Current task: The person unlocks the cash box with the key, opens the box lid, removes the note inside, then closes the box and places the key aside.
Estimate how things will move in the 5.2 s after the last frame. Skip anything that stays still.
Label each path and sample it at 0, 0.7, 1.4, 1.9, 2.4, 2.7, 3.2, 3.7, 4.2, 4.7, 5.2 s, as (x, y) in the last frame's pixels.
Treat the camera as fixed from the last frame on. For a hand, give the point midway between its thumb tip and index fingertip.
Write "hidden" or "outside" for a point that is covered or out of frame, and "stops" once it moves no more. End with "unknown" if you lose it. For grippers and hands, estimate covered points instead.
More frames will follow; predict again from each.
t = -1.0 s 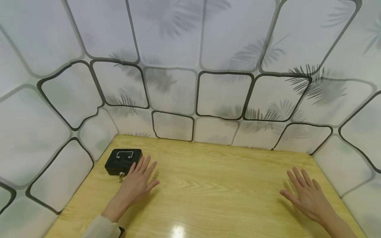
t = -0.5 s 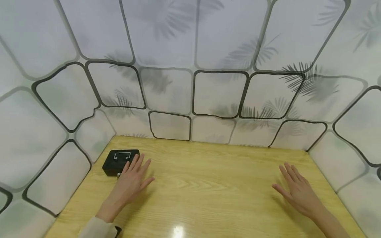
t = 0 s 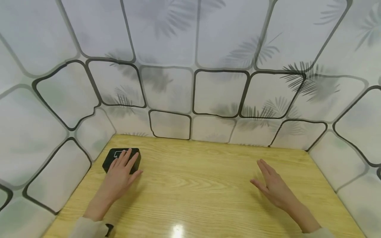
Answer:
black cash box: (117, 157) (117, 157) (117, 157) (129, 162) (142, 167) (152, 170) (163, 172) (180, 174) (195, 172) (204, 171) (205, 170)
silver keys: (119, 175) (119, 175) (119, 175) (129, 179) (138, 182) (148, 185) (161, 188) (178, 190) (193, 188) (203, 186) (204, 186)
left hand: (140, 162) (115, 155) (106, 157) unknown
right hand: (254, 169) (205, 166) (165, 167) (157, 167) (160, 168) (164, 168) (175, 170) (191, 173) (207, 172) (216, 170) (218, 173)

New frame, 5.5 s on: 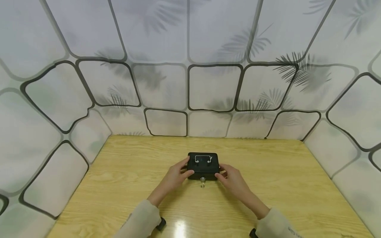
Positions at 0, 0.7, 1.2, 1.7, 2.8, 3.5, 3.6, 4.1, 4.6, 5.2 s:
right hand: (216, 170) (207, 182) (201, 186) (202, 187) (201, 188) (200, 186) (200, 185) (201, 185) (206, 185) (223, 170)

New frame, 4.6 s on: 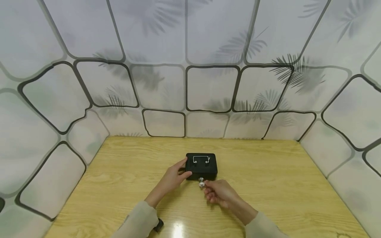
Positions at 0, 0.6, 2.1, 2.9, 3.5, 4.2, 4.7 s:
left hand: (189, 164) (189, 164) (189, 165) (189, 164) (189, 158) (189, 153) (189, 148)
right hand: (204, 185) (220, 170) (213, 166) (213, 166) (213, 160) (214, 153) (213, 147)

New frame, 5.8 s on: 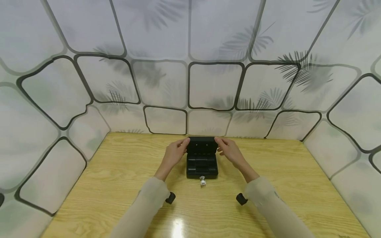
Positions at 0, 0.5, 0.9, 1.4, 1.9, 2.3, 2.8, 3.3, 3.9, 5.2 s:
left hand: (189, 138) (188, 138) (188, 137) (188, 136) (187, 138) (184, 144) (184, 152) (187, 157) (189, 160) (189, 162)
right hand: (215, 138) (215, 138) (215, 137) (215, 137) (216, 137) (219, 138) (217, 145) (213, 158) (212, 165) (211, 165)

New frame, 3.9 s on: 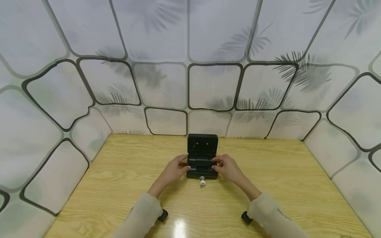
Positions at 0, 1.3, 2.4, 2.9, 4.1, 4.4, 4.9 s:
black coin tray: (202, 164) (202, 164) (204, 161) (212, 161) (233, 156) (241, 156) (245, 154)
right hand: (212, 164) (211, 165) (214, 162) (222, 160) (243, 158) (250, 158) (253, 156)

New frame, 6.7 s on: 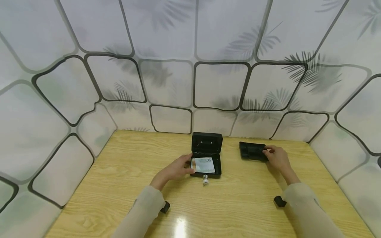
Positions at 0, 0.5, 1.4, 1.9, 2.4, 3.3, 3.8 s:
right hand: (263, 149) (256, 147) (222, 156) (212, 162) (211, 169) (208, 164) (205, 166)

